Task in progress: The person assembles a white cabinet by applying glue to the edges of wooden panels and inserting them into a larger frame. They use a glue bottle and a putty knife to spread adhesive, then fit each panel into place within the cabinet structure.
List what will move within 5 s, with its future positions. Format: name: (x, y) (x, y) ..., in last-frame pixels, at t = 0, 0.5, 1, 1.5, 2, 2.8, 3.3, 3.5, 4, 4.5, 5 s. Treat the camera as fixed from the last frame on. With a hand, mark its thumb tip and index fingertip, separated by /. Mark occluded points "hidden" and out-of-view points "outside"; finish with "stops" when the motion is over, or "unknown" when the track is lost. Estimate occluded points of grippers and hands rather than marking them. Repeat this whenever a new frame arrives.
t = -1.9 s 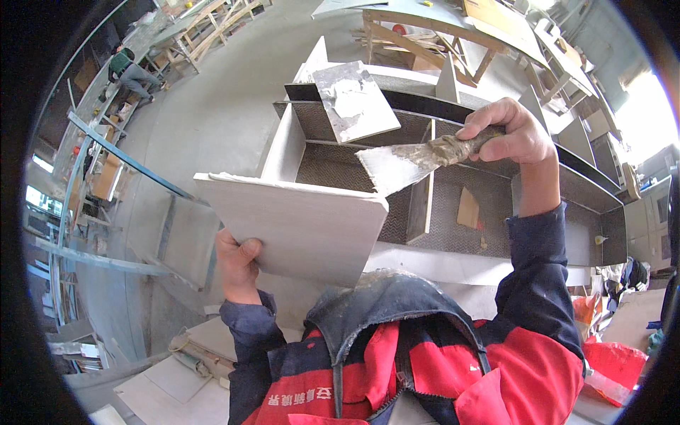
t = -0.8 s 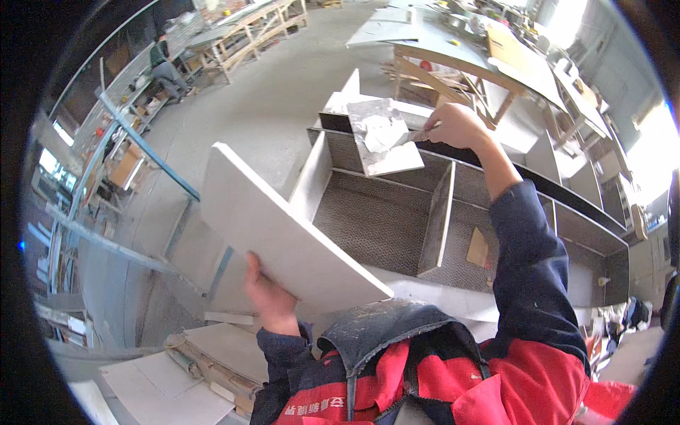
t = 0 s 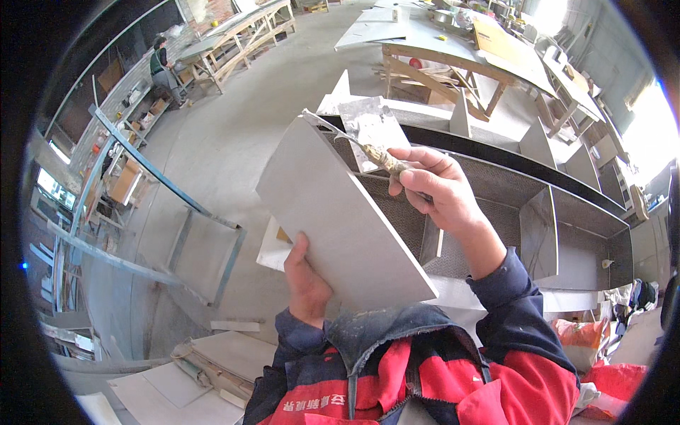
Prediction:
white rectangular panel: (338, 218) (311, 213) (302, 207) (294, 191) (264, 203) (269, 223) (328, 205) (334, 204) (315, 199) (297, 190) (289, 184)
putty knife: (367, 151) (380, 182) (385, 183) (403, 208) (415, 173) (395, 134) (364, 117) (363, 125) (364, 151) (404, 179) (414, 196)
left hand: (299, 234)/(313, 217) (278, 222)/(299, 204) (270, 216)/(293, 195) (257, 205)/(279, 184) (232, 220)/(254, 193) (241, 240)/(256, 222) (292, 221)/(305, 204) (297, 217)/(312, 202) (281, 213)/(300, 195) (259, 203)/(281, 181) (254, 200)/(278, 177)
right hand: (406, 176)/(390, 152) (422, 201)/(407, 184) (428, 209)/(413, 183) (440, 233)/(426, 206) (450, 195)/(442, 174) (414, 133)/(411, 127) (410, 131)/(388, 118) (405, 137)/(386, 122) (410, 166)/(391, 149) (445, 195)/(430, 173) (461, 211)/(444, 189)

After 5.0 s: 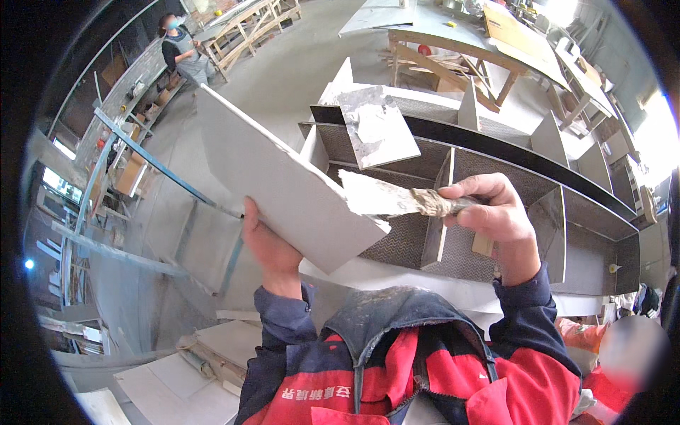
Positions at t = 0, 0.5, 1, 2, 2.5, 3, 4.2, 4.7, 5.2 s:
white rectangular panel: (282, 183) (222, 208) (197, 213) (314, 293) (397, 254) (396, 257) (335, 275) (347, 279) (337, 279)
putty knife: (412, 200) (414, 127) (403, 137) (392, 131) stops
small tan shim: hidden hidden hidden hidden hidden (455, 188) (284, 137) (284, 142) (275, 147)
left hand: (246, 201)/(270, 176) (209, 230)/(227, 203) (207, 218)/(211, 232) (315, 319)/(299, 286) (362, 282)/(364, 258) (363, 284)/(360, 255) (307, 281)/(328, 262) (312, 287)/(327, 266) (307, 289)/(327, 267)
right hand: (463, 218)/(445, 194) (434, 146)/(433, 132) (417, 164)/(420, 146) (484, 271)/(483, 268) (512, 208)/(511, 218) (469, 177)/(458, 191) (491, 268)/(489, 264) (494, 262)/(494, 262) (509, 260)/(503, 263)

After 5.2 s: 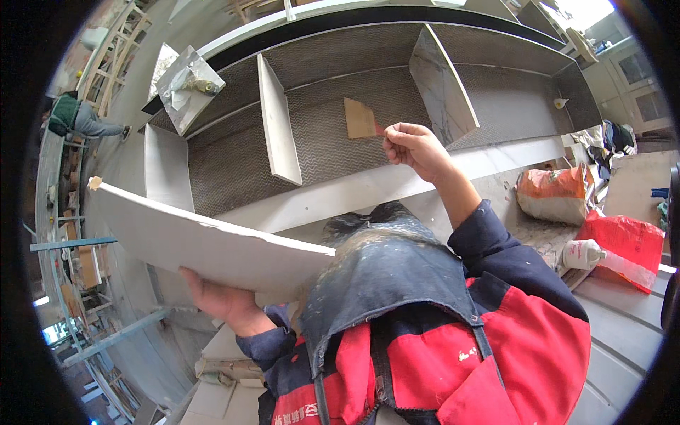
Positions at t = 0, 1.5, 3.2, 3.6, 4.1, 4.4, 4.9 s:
white rectangular panel: (204, 246) (199, 265) (222, 217) (224, 219) (223, 215) stops
small tan shim: (95, 184) (89, 211) (103, 131) (103, 138) (106, 130) stops
small red shim: hidden (385, 151) (375, 187) (368, 187) (364, 208) (353, 204) (337, 210)
left hand: (181, 272)/(191, 241) (176, 289)/(185, 259) (185, 248)/(198, 211) (188, 253)/(201, 216) (186, 248)/(200, 211) stops
right hand: (390, 130)/(386, 137) (390, 147)/(387, 152) (384, 187)/(378, 174) (379, 197)/(360, 175) (376, 201)/(356, 189) (361, 201)/(349, 191) (343, 203)/(333, 183)

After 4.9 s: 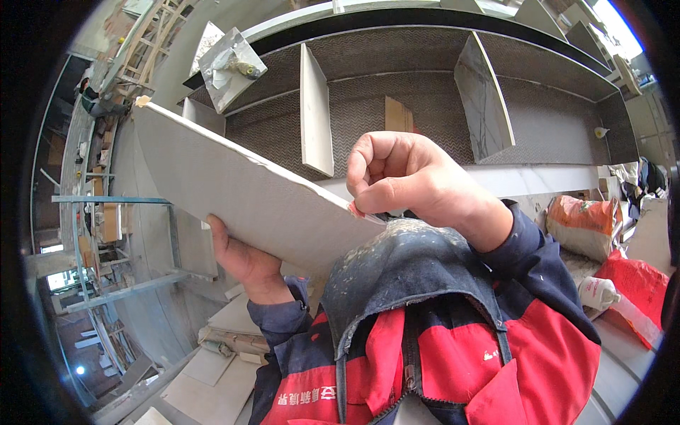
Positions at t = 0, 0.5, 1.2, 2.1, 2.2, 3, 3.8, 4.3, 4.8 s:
white rectangular panel: (249, 191) (239, 201) (203, 216) (264, 179) (314, 167) (570, 127) (577, 115) (570, 114) (570, 113)
small tan shim: (142, 101) (138, 102) (116, 139) hidden hidden hidden hidden hidden hidden
small red shim: (356, 209) (337, 214) (272, 232) (319, 208) (373, 206) hidden hidden hidden hidden
left hand: (208, 220)/(226, 188) (203, 220)/(222, 190) (187, 233)/(198, 207) (243, 233)/(274, 194) (288, 224)/(323, 177) (569, 126)/(565, 114) (579, 114)/(571, 101) (572, 113)/(564, 100) (572, 112)/(564, 99)
right hand: (363, 203)/(356, 182) (404, 150)/(395, 139) (424, 170)/(424, 156) (507, 204)/(504, 204) (525, 207)/(522, 207) (613, 201)/(611, 197) (649, 150)/(649, 148) (644, 141)/(643, 140) (642, 140)/(641, 138)

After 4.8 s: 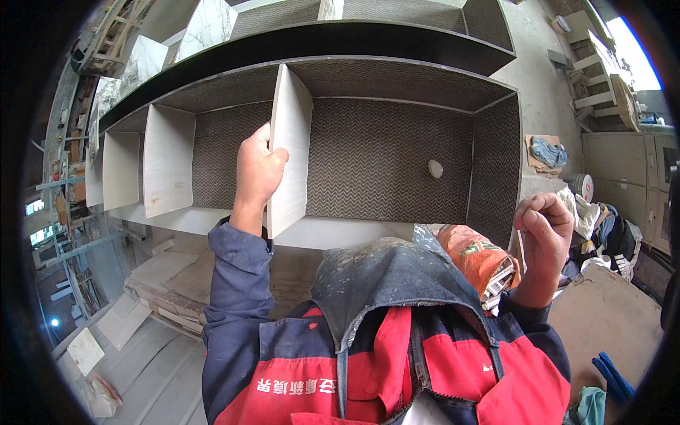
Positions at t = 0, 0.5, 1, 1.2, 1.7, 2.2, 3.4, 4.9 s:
left hand: (282, 151)/(290, 127) (284, 150)/(289, 123) (285, 147)/(291, 122) (287, 144)/(288, 120) (279, 200)/(263, 163) (291, 209)/(277, 167) (280, 209)/(271, 171) unknown
right hand: (527, 214)/(531, 210) (523, 213)/(527, 209) (515, 208)/(520, 203) (499, 182)/(504, 176) (319, 59)/(322, 55) (309, 58)/(317, 54) (304, 52)/(312, 46) (306, 70)/(312, 58)

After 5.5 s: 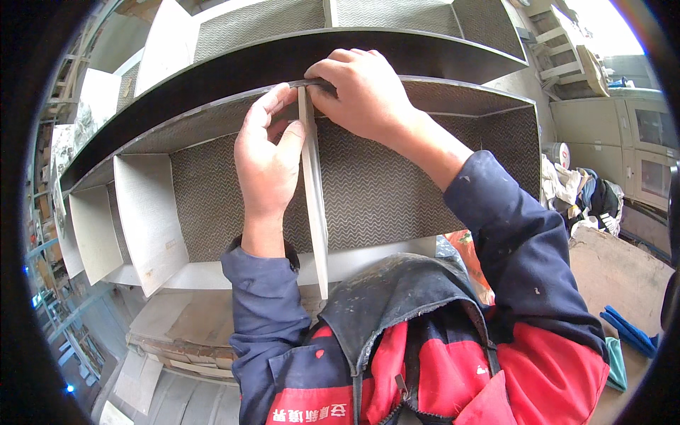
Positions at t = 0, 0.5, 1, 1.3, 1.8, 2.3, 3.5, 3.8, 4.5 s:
left hand: (301, 120)/(288, 89) (299, 121)/(290, 89) (302, 119)/(291, 90) (295, 117)/(287, 88) (296, 117)/(287, 89) (296, 119)/(289, 90) (294, 116)/(290, 89) (298, 118)/(286, 91) (323, 200)/(299, 164)
right hand: (313, 92)/(315, 74) (309, 88)/(314, 74) (359, 252)/(355, 222) (344, 275)/(346, 246) (333, 256)/(341, 242) (332, 256)/(341, 241) (333, 254)/(342, 237) (342, 242)/(351, 228) (310, 79)/(314, 74)

